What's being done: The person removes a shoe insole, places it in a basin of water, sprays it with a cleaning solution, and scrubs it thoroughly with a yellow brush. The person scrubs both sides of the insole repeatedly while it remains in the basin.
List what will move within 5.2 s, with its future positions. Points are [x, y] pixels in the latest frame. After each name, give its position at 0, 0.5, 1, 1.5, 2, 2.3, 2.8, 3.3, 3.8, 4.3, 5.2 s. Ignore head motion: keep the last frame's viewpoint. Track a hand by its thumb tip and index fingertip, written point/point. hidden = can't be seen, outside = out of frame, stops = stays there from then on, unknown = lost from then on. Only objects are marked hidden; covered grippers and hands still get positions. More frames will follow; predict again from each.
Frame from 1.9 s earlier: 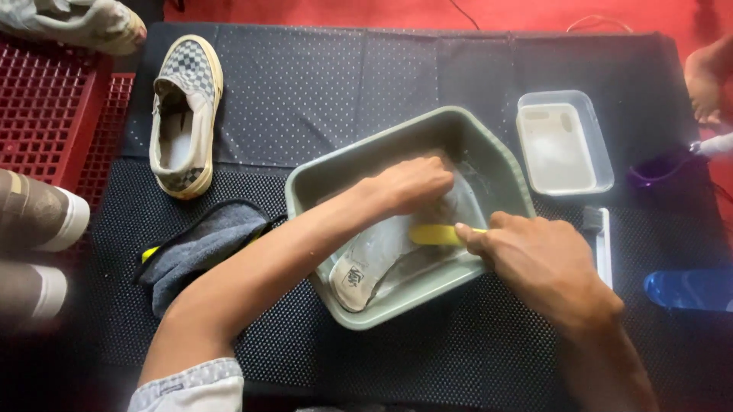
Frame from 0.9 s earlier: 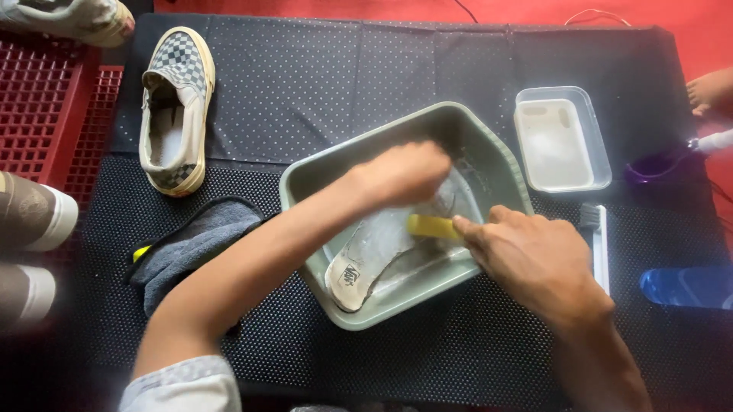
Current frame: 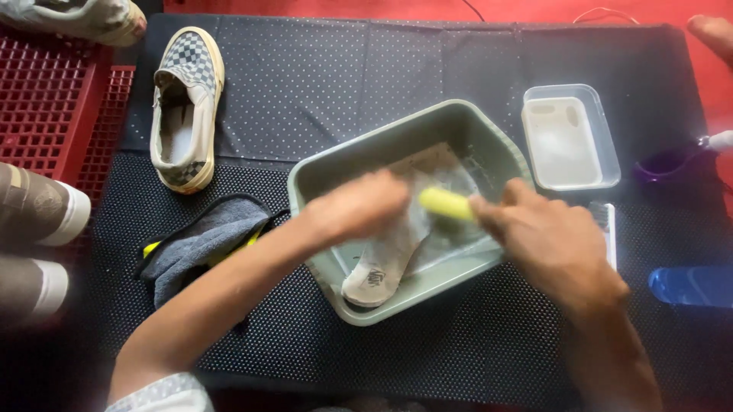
white shoe insole: [395, 240] [393, 233] [391, 229] [389, 233] [403, 227] [402, 226] [404, 221] [401, 223] [403, 208] [402, 217] [400, 217]
yellow scrub brush: [457, 207] [442, 219] [439, 219] [439, 219] [445, 197] [446, 194] [471, 158] [445, 176] [397, 217] [460, 156] [455, 186]
left hand: [393, 209]/[388, 215] [431, 186]/[433, 180] [434, 172]/[435, 170] [428, 172]/[424, 171] [407, 249]/[408, 227] [411, 250]/[407, 225] [410, 246]/[408, 221] [411, 247]/[409, 220] [393, 281]/[380, 266] [399, 280]/[379, 268] [397, 279]/[391, 257]
right hand: [490, 227]/[476, 202] [478, 232]/[461, 201] [475, 233]/[458, 202] [467, 230]/[460, 206] [475, 225]/[456, 190] [486, 216]/[469, 186] [489, 194]/[494, 158] [477, 201]/[458, 167] [443, 232]/[419, 204] [489, 187]/[466, 154] [485, 228]/[473, 199]

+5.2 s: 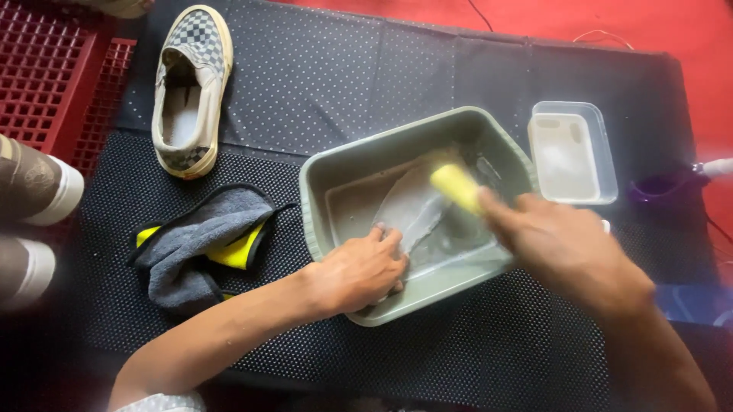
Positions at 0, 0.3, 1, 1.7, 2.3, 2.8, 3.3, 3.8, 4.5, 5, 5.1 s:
white shoe insole: [404, 220] [404, 220] [406, 221] [405, 220] [406, 221] [402, 228] [409, 208] [411, 206] [410, 222] stops
yellow scrub brush: [465, 192] [467, 196] [467, 193] [459, 189] [448, 185] [418, 207] [407, 226] [405, 225] [475, 186] [484, 197] [482, 193]
left hand: [398, 281]/[392, 259] [397, 281]/[395, 257] [398, 283]/[391, 260] [397, 284]/[392, 259] [397, 280]/[388, 262] [396, 286]/[371, 291] [392, 282]/[371, 290] [387, 281]/[370, 293] [393, 286]/[374, 288] stops
right hand: [493, 236]/[481, 206] [493, 216]/[493, 209] [508, 224]/[484, 202] [498, 223]/[477, 191] [489, 216]/[461, 193] [461, 230]/[443, 227] [452, 245]/[435, 238] [448, 246]/[422, 231] [503, 216]/[488, 204] [510, 222]/[514, 226] [504, 224]/[507, 230]

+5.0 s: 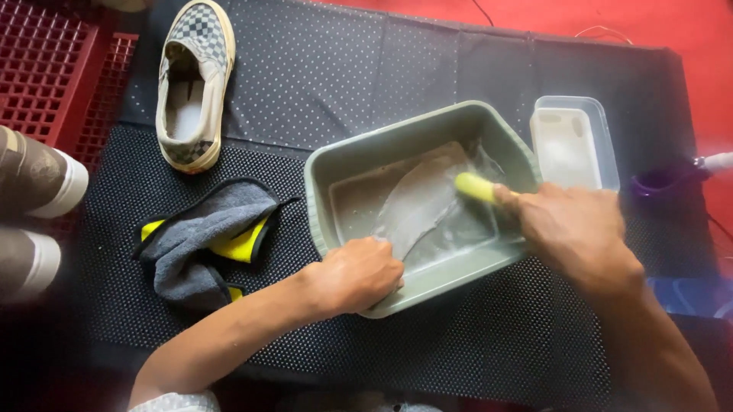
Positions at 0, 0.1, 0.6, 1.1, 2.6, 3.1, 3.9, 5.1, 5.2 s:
white shoe insole: [409, 215] [407, 217] [406, 218] [407, 215] [411, 201] [410, 209] [399, 228] [410, 201] [409, 199]
yellow scrub brush: [484, 191] [482, 187] [477, 195] [473, 183] [413, 218] [402, 229] [524, 185] [508, 209] [507, 206]
left hand: [394, 283]/[376, 282] [394, 283]/[375, 281] [393, 284]/[373, 280] [391, 281]/[372, 281] [394, 277]/[372, 286] [392, 279]/[369, 284] [441, 190]/[444, 181] [350, 205]/[353, 184] [361, 237]/[359, 218]
right hand: [510, 216]/[514, 220] [505, 218]/[507, 224] [504, 214]/[511, 220] [493, 212]/[493, 208] [463, 238]/[434, 226] [451, 243]/[426, 234] [548, 234]/[544, 194] [547, 268]/[532, 213] [545, 262]/[532, 209]

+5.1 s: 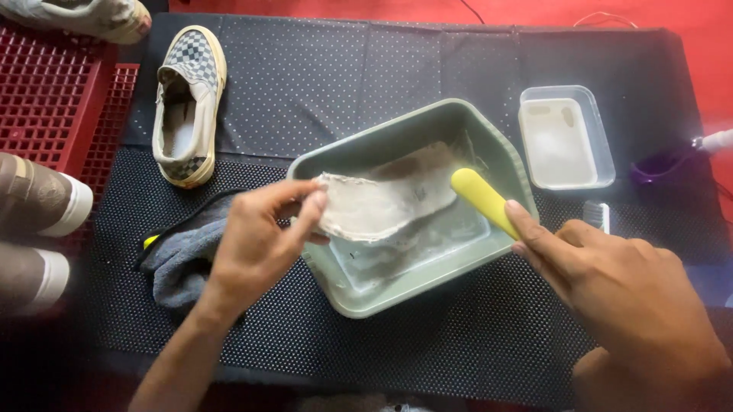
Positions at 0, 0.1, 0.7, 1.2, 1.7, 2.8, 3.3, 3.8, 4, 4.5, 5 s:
white shoe insole: [387, 200] [389, 199] [411, 206] [410, 212] [407, 210] [404, 216] [401, 218] [400, 216] [396, 226] [395, 227] [393, 219]
yellow scrub brush: [490, 204] [489, 201] [408, 221] [435, 188] [431, 188] [451, 167] [450, 170] [445, 162] [408, 218] [411, 217] [434, 207]
left hand: [328, 207]/[332, 186] [343, 237]/[342, 219] [373, 276]/[368, 270] [377, 265]/[385, 254] [384, 264]/[377, 263] [368, 278]/[360, 266] [370, 278]/[360, 270] [366, 280]/[356, 272] [362, 279]/[355, 272] [364, 282]/[355, 272] [362, 276]/[356, 266]
right hand: [531, 261]/[514, 207] [530, 255]/[514, 203] [441, 242]/[425, 221] [463, 212]/[454, 206] [467, 217]/[457, 210] [478, 197]/[462, 170] [483, 200]/[466, 169] [474, 198]/[456, 172] [445, 232]/[436, 223] [452, 228]/[436, 221] [460, 220]/[481, 240]

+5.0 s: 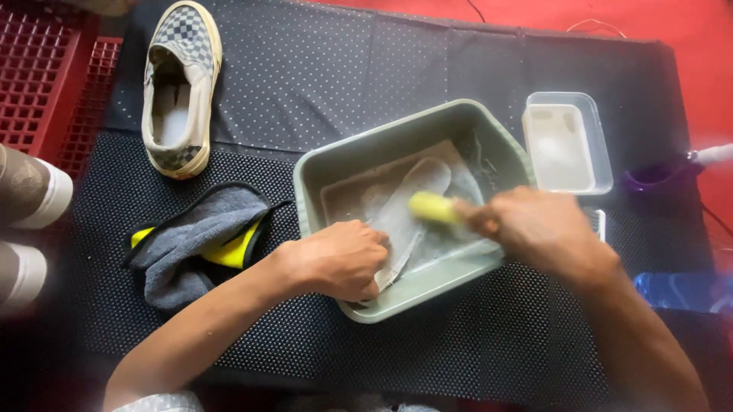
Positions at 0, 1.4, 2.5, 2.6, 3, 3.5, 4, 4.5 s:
yellow scrub brush: [442, 209] [484, 209] [435, 234] [435, 234] [428, 236] [425, 232] [431, 210] [441, 193]
right hand: [469, 224]/[488, 244] [522, 246]/[499, 206] [467, 242]/[453, 218] [469, 237]/[451, 221] [473, 245]/[447, 222] [471, 244]/[445, 230] [475, 227]/[457, 214] [474, 209]/[462, 205]

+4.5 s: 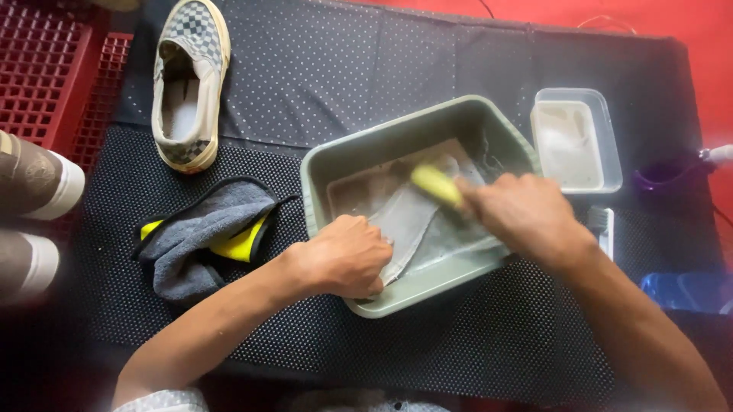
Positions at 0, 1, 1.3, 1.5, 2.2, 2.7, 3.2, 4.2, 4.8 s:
yellow scrub brush: [446, 190] [459, 164] [432, 195] [454, 167] [452, 211] [456, 209] [470, 195] [473, 189] [445, 204]
right hand: [479, 207]/[467, 203] [477, 190]/[468, 172] [465, 215]/[454, 207] [484, 197]/[471, 182] [472, 216]/[493, 233] [482, 212]/[494, 221] [495, 203]/[497, 200] [508, 202]/[501, 187] [477, 232]/[472, 210]

